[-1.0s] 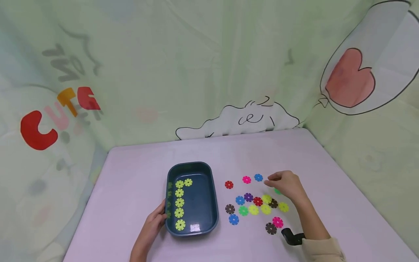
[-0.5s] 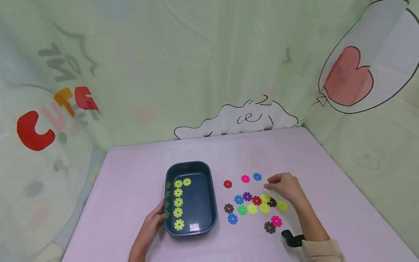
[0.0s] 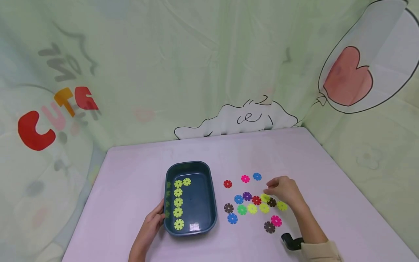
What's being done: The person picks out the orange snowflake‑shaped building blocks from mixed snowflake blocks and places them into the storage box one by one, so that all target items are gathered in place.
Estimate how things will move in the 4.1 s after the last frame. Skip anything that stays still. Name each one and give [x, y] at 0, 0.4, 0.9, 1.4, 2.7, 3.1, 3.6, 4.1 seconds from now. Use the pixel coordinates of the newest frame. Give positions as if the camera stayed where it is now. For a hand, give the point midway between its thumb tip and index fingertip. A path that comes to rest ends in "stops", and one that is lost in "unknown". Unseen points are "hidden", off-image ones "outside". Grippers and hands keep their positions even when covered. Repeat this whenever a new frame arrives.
yellow snowflake block: [265, 198] [265, 198] [265, 197] [265, 196] [249, 186] [235, 179] [214, 174] [191, 174]
right hand: [276, 189] [275, 192] [276, 197] [275, 198] [259, 183] [245, 176] [224, 170] [201, 170]

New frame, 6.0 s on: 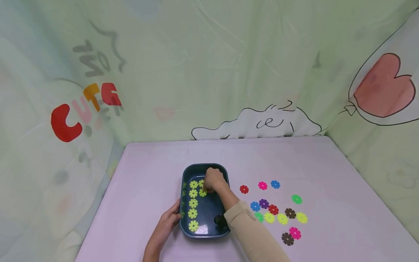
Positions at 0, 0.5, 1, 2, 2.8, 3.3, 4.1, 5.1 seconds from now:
right hand: [214, 188] [214, 188] [212, 179] [222, 179] [263, 186] [292, 198] [313, 212] [311, 218]

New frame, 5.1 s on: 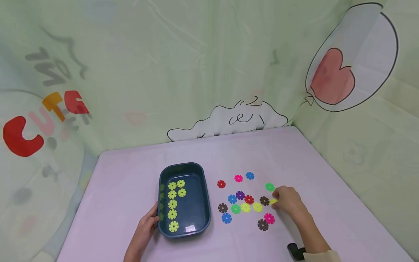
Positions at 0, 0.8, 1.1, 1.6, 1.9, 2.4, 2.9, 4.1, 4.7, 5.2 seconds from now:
yellow snowflake block: [274, 202] [275, 202] [277, 204] [274, 204] [273, 203] [263, 195] [237, 182] [186, 176] [179, 186] [180, 192]
right hand: [283, 202] [284, 202] [286, 201] [285, 201] [283, 200] [273, 192] [246, 179] [194, 172] [188, 181] [189, 187]

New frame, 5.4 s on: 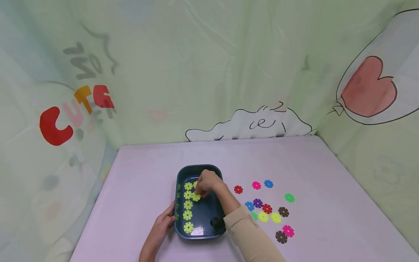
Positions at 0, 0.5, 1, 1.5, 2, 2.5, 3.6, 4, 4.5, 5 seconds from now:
yellow snowflake block: [196, 196] [199, 202] stops
right hand: [206, 192] [209, 197] [210, 197] [209, 197] [209, 196] [208, 194] [246, 192] [265, 199] [271, 210] [273, 217]

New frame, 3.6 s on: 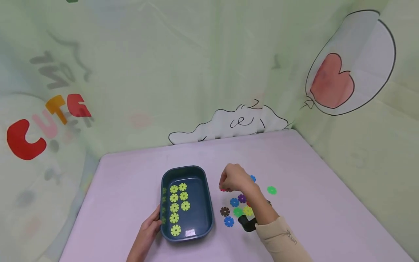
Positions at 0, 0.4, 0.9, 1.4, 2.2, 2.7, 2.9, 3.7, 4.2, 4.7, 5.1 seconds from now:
yellow snowflake block: [248, 210] [248, 210] [248, 210] [248, 210] [246, 210] [247, 213] [247, 213] [240, 206] [225, 190] [216, 187] [199, 182]
right hand: [230, 187] [247, 193] [254, 203] [256, 209] [256, 210] [257, 208] [257, 208] [249, 203] [234, 187] [225, 183] [207, 179]

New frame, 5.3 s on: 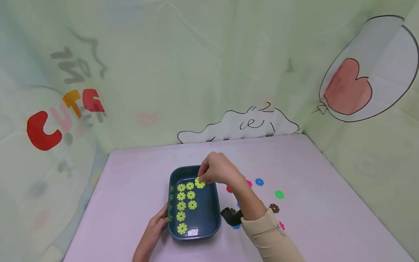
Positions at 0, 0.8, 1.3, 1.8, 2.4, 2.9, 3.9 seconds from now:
yellow snowflake block: [200, 182] [186, 195] [189, 203] [191, 211] [191, 213] stops
right hand: [208, 179] [195, 190] [198, 197] [199, 203] [200, 206] [201, 204] [205, 195]

